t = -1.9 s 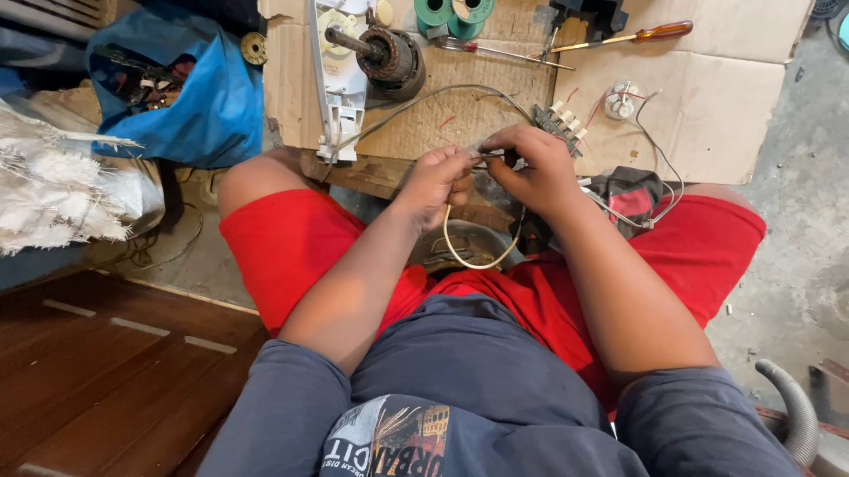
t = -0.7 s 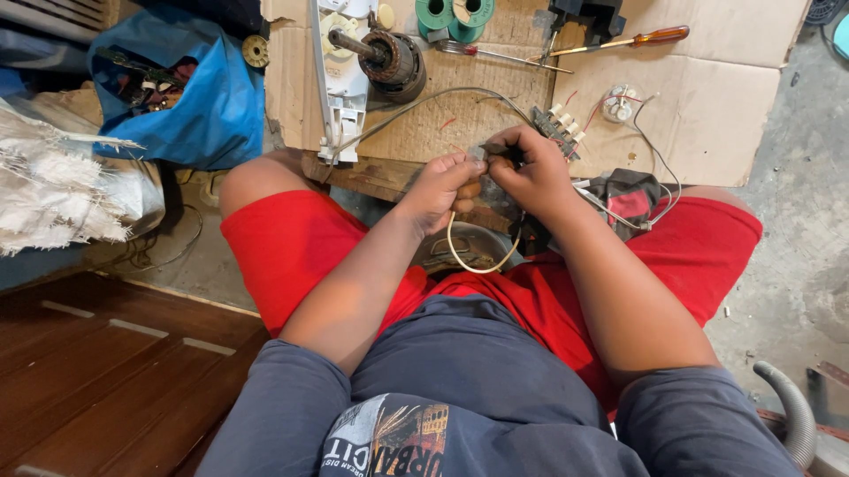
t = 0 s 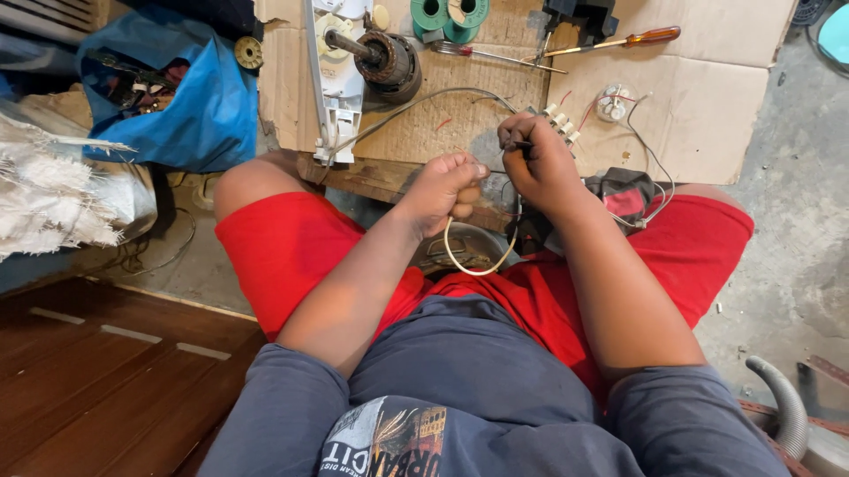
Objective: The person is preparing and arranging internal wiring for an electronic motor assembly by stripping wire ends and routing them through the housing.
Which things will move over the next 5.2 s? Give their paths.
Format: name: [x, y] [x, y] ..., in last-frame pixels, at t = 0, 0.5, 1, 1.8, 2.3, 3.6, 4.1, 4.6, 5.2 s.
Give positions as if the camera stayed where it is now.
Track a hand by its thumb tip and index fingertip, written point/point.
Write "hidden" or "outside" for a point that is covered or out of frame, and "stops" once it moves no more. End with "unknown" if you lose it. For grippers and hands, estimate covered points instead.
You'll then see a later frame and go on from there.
white cable with coloured wire ends: [472, 273] [475, 270] [471, 268] [475, 262] [489, 261] [503, 262] [500, 259] stops
flat dark knife blade: [511, 140] [543, 119] [491, 111] [487, 119] [503, 121] [520, 129] stops
left hand: [487, 171]/[474, 173] [470, 171]/[471, 173] [478, 171]/[473, 171] [481, 170]/[480, 172] [462, 166]/[489, 148] [503, 166]/[491, 149] [498, 163]/[486, 147] [494, 158]/[482, 147] [502, 164]/[503, 153]
right hand: [509, 143]/[513, 147] [539, 126]/[550, 109] [511, 131]/[504, 96] [501, 150]/[511, 118] [521, 145]/[532, 121] [523, 174]/[526, 174] [535, 169]/[542, 171] [538, 167]/[532, 158] [547, 149]/[546, 144]

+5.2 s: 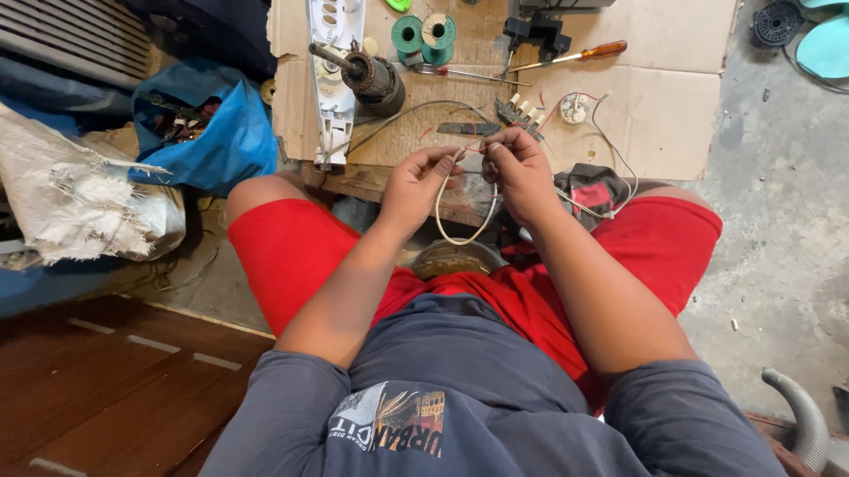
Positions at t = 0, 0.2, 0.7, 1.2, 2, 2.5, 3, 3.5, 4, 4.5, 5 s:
left hand: [452, 158]/[455, 150] [462, 166]/[459, 155] [445, 163]/[448, 152] [458, 163]/[454, 158] [455, 165]/[444, 160] [467, 172]/[457, 168] [455, 165]/[457, 174] [454, 168]/[454, 167] [454, 163]/[449, 158] [455, 157]/[454, 158] [450, 151]/[451, 160]
right hand: [494, 145]/[492, 141] [496, 145]/[494, 138] [465, 165]/[466, 155] [479, 159]/[483, 147] [502, 139]/[496, 133] [472, 162]/[472, 160] [464, 168]/[462, 166] [468, 164]/[468, 163] [477, 161]/[475, 161] [466, 166]/[468, 157] [467, 163]/[473, 161]

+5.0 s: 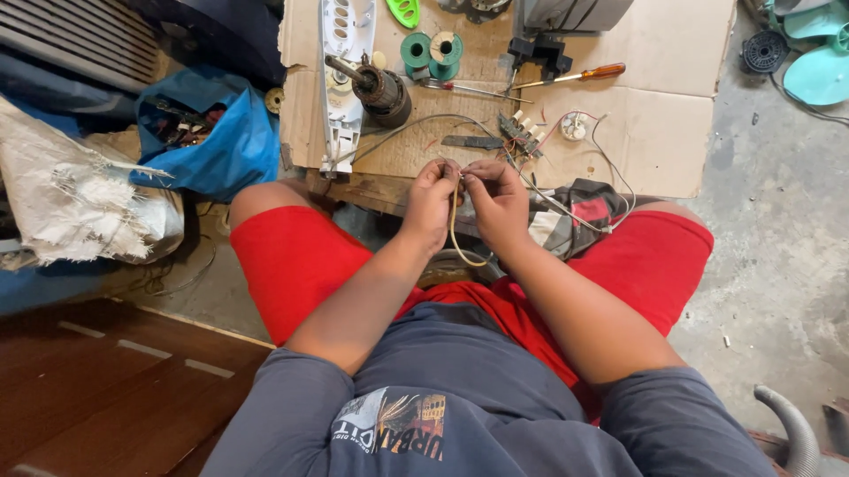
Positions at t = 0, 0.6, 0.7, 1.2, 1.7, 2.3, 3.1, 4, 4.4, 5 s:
white cable with coloured wire ends: [471, 262] [470, 263] [467, 260] [448, 249] [451, 250] [440, 253] [430, 214] [433, 243] [444, 233] [428, 203]
flat dark knife blade: [474, 140] [474, 140] [474, 140] [474, 140] [474, 140] [474, 140] [474, 140] [474, 140] [459, 132] [450, 134]
left hand: [455, 162]/[456, 171] [459, 188]/[457, 179] [441, 180]/[439, 175] [419, 174]/[418, 173] [423, 185]/[414, 184] [414, 188]/[414, 183] [357, 149]/[359, 142] [381, 183]/[383, 167] [404, 169]/[402, 164] [400, 160]/[394, 159]
right hand: [471, 174]/[476, 173] [469, 176]/[479, 157] [501, 158]/[507, 144] [546, 135]/[549, 123] [530, 196]/[540, 190] [518, 186]/[520, 185] [512, 183]/[515, 177] [549, 154]/[554, 139] [458, 136]/[461, 130] [424, 164]/[430, 139]

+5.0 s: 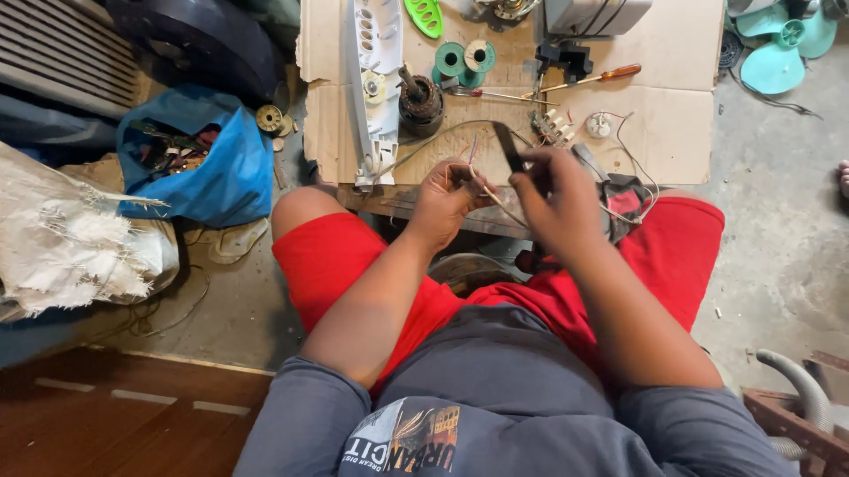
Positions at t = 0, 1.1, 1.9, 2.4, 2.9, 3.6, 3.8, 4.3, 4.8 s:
white cable with coloured wire ends: [511, 216] [481, 232] [494, 227] [490, 225] [488, 227] [487, 226] [487, 224] [487, 226] [510, 195]
flat dark knife blade: [511, 150] [550, 173] [530, 181] [518, 185] [514, 183] [529, 186] [536, 188] [618, 153] [738, 133]
left hand: [482, 176]/[473, 175] [490, 177]/[494, 168] [503, 177]/[490, 179] [508, 178]/[492, 175] [504, 173]/[490, 172] [507, 174]/[489, 174] [508, 175]/[491, 173] [497, 173]/[491, 169] [499, 152]/[498, 146]
right hand: [513, 179]/[521, 155] [551, 190]/[557, 177] [533, 188]/[526, 181] [526, 194]/[528, 188] [522, 196]/[526, 192] [529, 200]/[522, 190] [535, 200]/[527, 190] [610, 161]/[620, 156] [743, 140]/[750, 128]

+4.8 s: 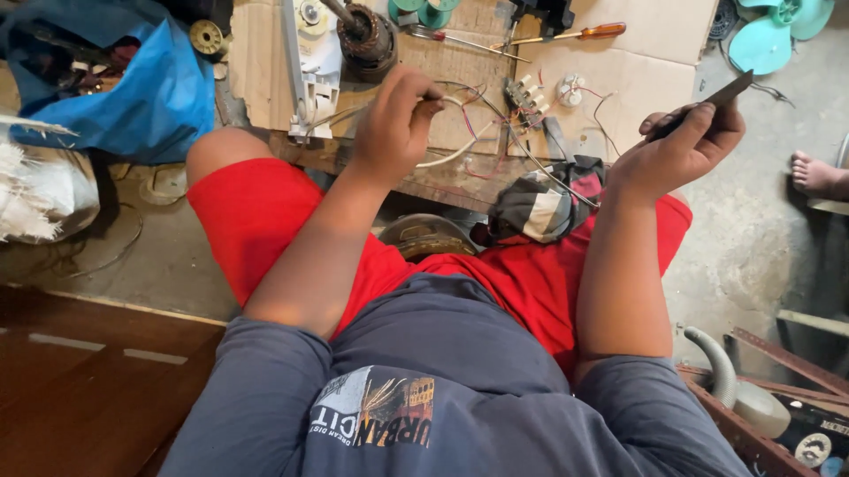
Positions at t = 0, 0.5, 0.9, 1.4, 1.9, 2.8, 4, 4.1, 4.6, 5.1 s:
white cable with coloured wire ends: [448, 156] [437, 153] [453, 140] [432, 177] stops
flat dark knife blade: [708, 102] [692, 93] [620, 98] [478, 131] [470, 135] [470, 139] [487, 143] [486, 139] [466, 139] [468, 139]
left hand: [439, 103]/[436, 95] [367, 98]/[357, 83] [457, 118]/[453, 108] [447, 122]/[437, 121] [447, 123]/[439, 121] [443, 122]/[441, 120] stops
right hand: [712, 110]/[722, 98] [697, 102]/[704, 90] [616, 104]/[627, 95] [482, 139]/[475, 124] [471, 141]/[468, 134] [466, 144]/[465, 137] [489, 155]/[489, 144] [490, 151]/[488, 140] [471, 152]/[468, 135] [471, 151]/[466, 138]

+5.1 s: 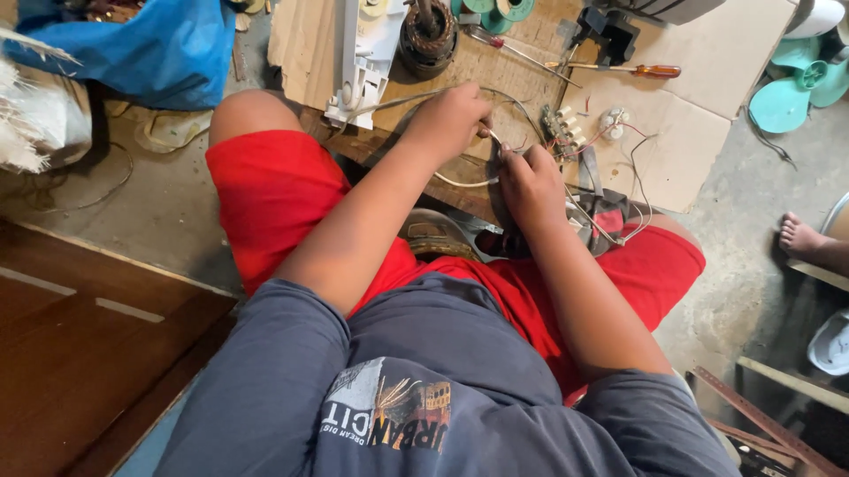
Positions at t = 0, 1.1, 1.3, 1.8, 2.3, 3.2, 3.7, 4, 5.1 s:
white cable with coloured wire ends: [459, 184] [460, 202] [460, 201] [458, 202] [459, 203] [460, 205] [457, 206] [457, 205] [460, 212]
flat dark knife blade: [504, 151] [503, 135] [501, 134] [499, 132] [497, 140] [500, 135] [495, 131] [494, 141] [514, 145]
right hand: [505, 164]/[503, 150] [499, 151]/[504, 138] [498, 149]/[503, 139] [497, 146]/[500, 142] [499, 153]/[497, 150] [497, 149]/[502, 142] [494, 138]/[493, 135] [495, 155]/[496, 150] [505, 153]/[514, 144]

